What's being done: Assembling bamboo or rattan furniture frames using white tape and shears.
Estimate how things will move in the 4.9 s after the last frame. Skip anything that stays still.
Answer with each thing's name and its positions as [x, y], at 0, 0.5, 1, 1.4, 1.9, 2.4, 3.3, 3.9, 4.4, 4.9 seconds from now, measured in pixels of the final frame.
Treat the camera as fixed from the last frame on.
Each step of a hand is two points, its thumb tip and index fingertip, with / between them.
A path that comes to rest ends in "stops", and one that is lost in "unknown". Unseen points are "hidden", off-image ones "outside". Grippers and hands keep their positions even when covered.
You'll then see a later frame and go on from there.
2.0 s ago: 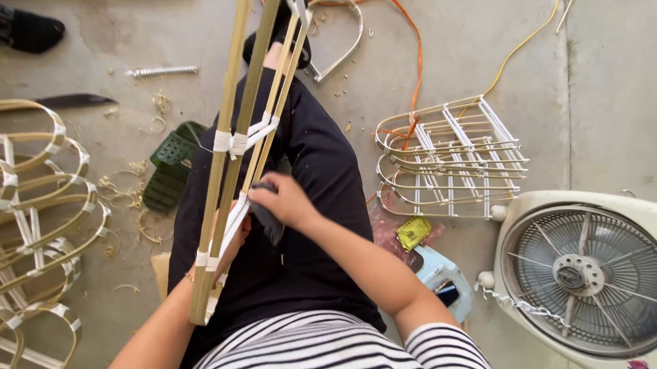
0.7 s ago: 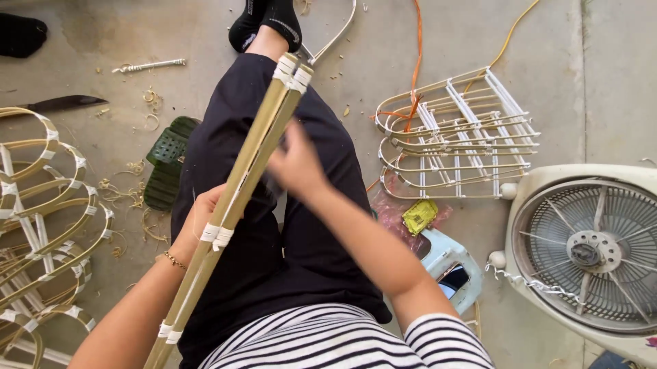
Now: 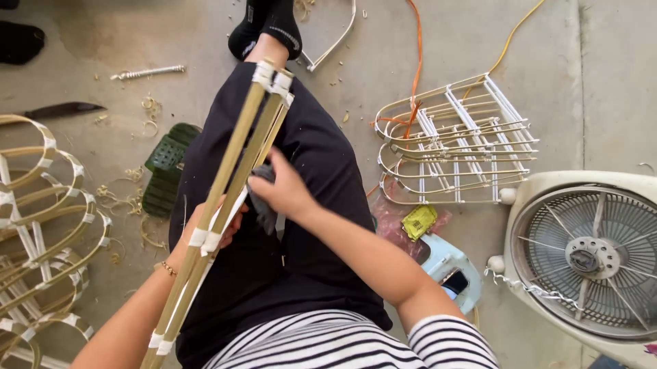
U-shaped bamboo frame with white rungs: [216, 220] [217, 206] [195, 135] [301, 184] [353, 129] [264, 123] [275, 123] [256, 109] [252, 100] [285, 117]
dark gray cloth: [263, 200] [291, 117] [299, 176] [289, 180] [278, 184] [268, 188] [262, 189] [258, 190] [259, 172] [260, 152]
left hand: [225, 192]/[242, 206] [241, 199]/[246, 210] [152, 137]/[160, 152] [218, 204]/[230, 164] [215, 232]/[230, 214] [239, 207]/[247, 192] [240, 215]/[251, 193] [241, 213]/[248, 191] [234, 206]/[237, 194] [240, 222]/[252, 210]
right hand: [251, 173]/[258, 130] [281, 119]/[301, 91] [303, 146]/[280, 139] [284, 169]/[276, 157] [340, 118]/[334, 111] [271, 178]/[273, 146] [248, 150]/[276, 116] [240, 170]/[255, 129] [244, 146]/[271, 101] [257, 154]/[258, 153]

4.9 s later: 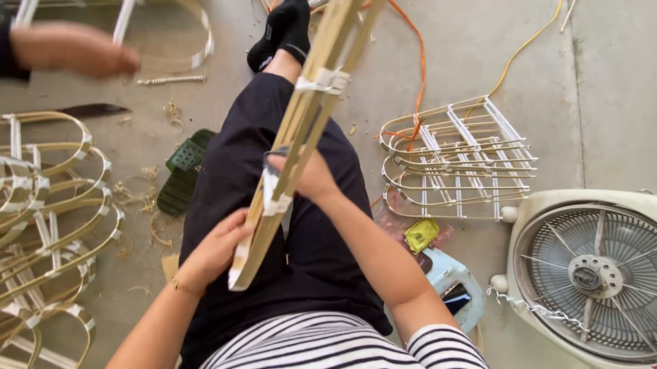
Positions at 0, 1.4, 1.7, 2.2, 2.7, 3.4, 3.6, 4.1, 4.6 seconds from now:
U-shaped bamboo frame with white rungs: [300, 128] [250, 137] [249, 161] [236, 214] [216, 117] [349, 105] [321, 92] [252, 113] [309, 125]
dark gray cloth: [275, 159] [260, 193] [303, 136] [291, 133] [300, 189] [359, 135] [342, 151] [315, 198] [280, 206]
left hand: [252, 224]/[263, 214] [230, 200]/[239, 214] [235, 224]/[246, 238] [249, 201]/[258, 216] [162, 117]/[174, 129] [203, 182]/[230, 181] [229, 191]/[225, 159] [209, 138]/[218, 127] [240, 138]/[259, 145]
right hand: [272, 160]/[273, 160] [248, 187]/[247, 171] [299, 125]/[295, 110] [283, 127]/[292, 119] [306, 170]/[286, 164] [347, 137]/[351, 123] [338, 145]/[346, 128] [280, 209]/[300, 176] [272, 202]/[270, 191]

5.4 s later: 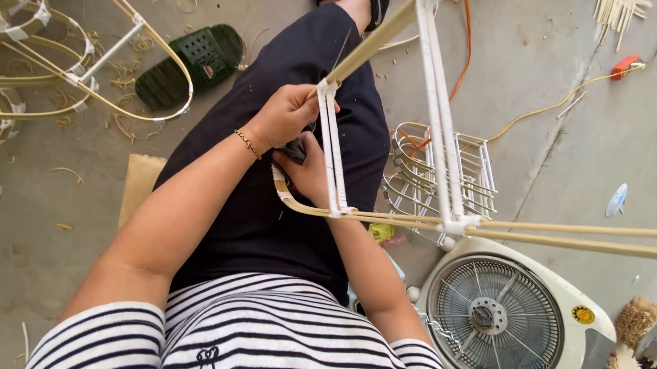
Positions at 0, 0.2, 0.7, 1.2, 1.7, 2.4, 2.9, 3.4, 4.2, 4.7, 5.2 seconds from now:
U-shaped bamboo frame with white rungs: [421, 133] [419, 134] [432, 166] [433, 189] [435, 132] [372, 93] [444, 124] [349, 159] [348, 163] [358, 149] [335, 163]
dark gray cloth: [294, 152] [295, 156] [292, 177] [284, 164] hidden hidden hidden [355, 225] stops
left hand: [328, 97]/[334, 112] [326, 100]/[334, 114] [334, 107]/[341, 110] [338, 118]/[341, 117] [325, 106]/[332, 108] [324, 86]/[323, 97] [333, 157]/[340, 162] [287, 188]/[280, 182] [322, 140]/[327, 116] [302, 186]/[292, 175] [273, 186]/[269, 186]
right hand: [271, 156]/[284, 147] [275, 161]/[283, 152] [273, 186]/[280, 173] [270, 177]/[278, 157] [328, 149]/[326, 146] [386, 203]/[388, 188] [422, 183]/[424, 160] [305, 208]/[314, 185] [295, 195]/[301, 187] [344, 248]/[363, 229] [286, 197]/[296, 195]

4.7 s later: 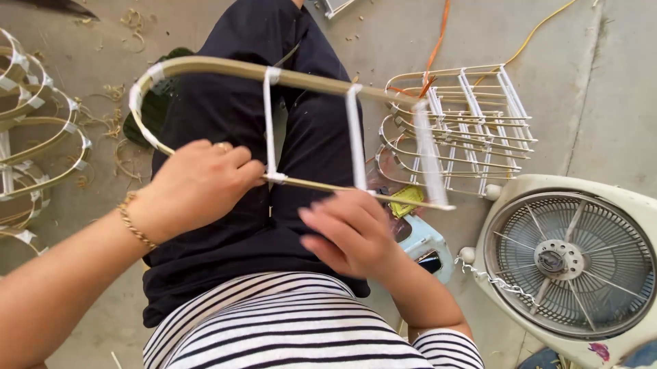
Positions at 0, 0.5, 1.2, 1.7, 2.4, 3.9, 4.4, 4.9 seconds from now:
U-shaped bamboo frame with white rungs: [308, 131] [306, 150] [245, 122] [248, 125] [411, 11] [410, 250] [422, 236] [389, 264]
left hand: [258, 188]/[244, 180] [246, 194]/[241, 195] [270, 205]/[263, 182] [275, 196]/[269, 194] [397, 156]/[394, 150] unknown
right hand: [305, 246]/[313, 221] [266, 200]/[275, 195] [303, 213]/[308, 186] [292, 201]/[299, 198] [556, 220]/[589, 128] [462, 297]/[514, 256] [485, 120]/[466, 109] [434, 127]/[410, 121]

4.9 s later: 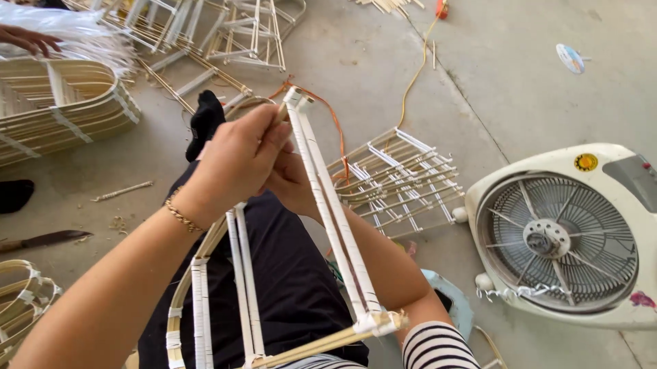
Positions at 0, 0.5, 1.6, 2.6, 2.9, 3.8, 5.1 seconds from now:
U-shaped bamboo frame with white rungs: [272, 266] [198, 240] [134, 284] [158, 287] [166, 288] outside outside
red-handled shears: hidden [324, 284] [324, 284] [324, 284] [321, 291] [239, 278] [253, 280]
left hand: [286, 128]/[287, 120] [216, 210]/[221, 196] [253, 313]/[252, 297] unknown
right hand: [257, 169]/[250, 175] [339, 245]/[339, 238] [268, 317]/[283, 326] [321, 313]/[340, 288] [330, 317]/[337, 290] [285, 334]/[257, 277] [275, 320]/[268, 292]

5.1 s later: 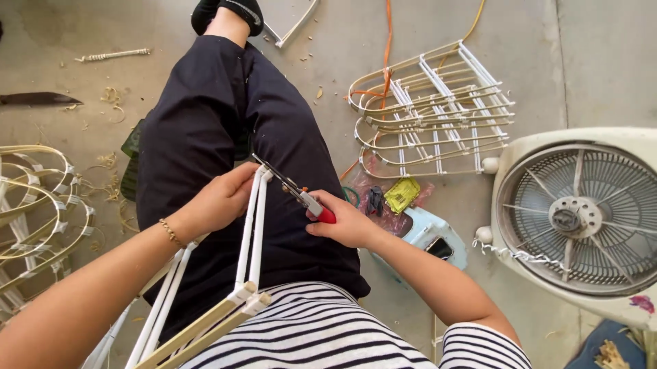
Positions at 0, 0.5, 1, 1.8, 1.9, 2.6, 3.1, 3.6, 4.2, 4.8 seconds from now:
U-shaped bamboo frame with white rungs: [190, 292] [173, 266] [198, 89] [112, 143] [104, 149] [219, 126] outside hidden hidden hidden
red-handled shears: [301, 196] [299, 176] [279, 131] [391, 95] [377, 120] hidden hidden [336, 204] hidden hidden
U-shaped bamboo frame with white rungs: [431, 87] [431, 87] [431, 87] [431, 87] [431, 87] [431, 87] [431, 87] [431, 87] [439, 104] [353, 240]
orange string: [389, 41] [389, 41] [389, 41] [389, 41] [389, 41] [389, 41] [389, 41] [389, 41] [389, 41] [307, 122]
left hand: [260, 181]/[270, 180] [225, 138]/[232, 135] unknown
right hand: [309, 232]/[303, 203] [309, 205]/[310, 193] [260, 183]/[256, 167] [356, 150]/[366, 115] [360, 160]/[370, 140] [346, 188]/[352, 180] [341, 196]/[343, 190] [357, 165]/[364, 156] [362, 151]/[365, 145] [291, 236]/[303, 223]

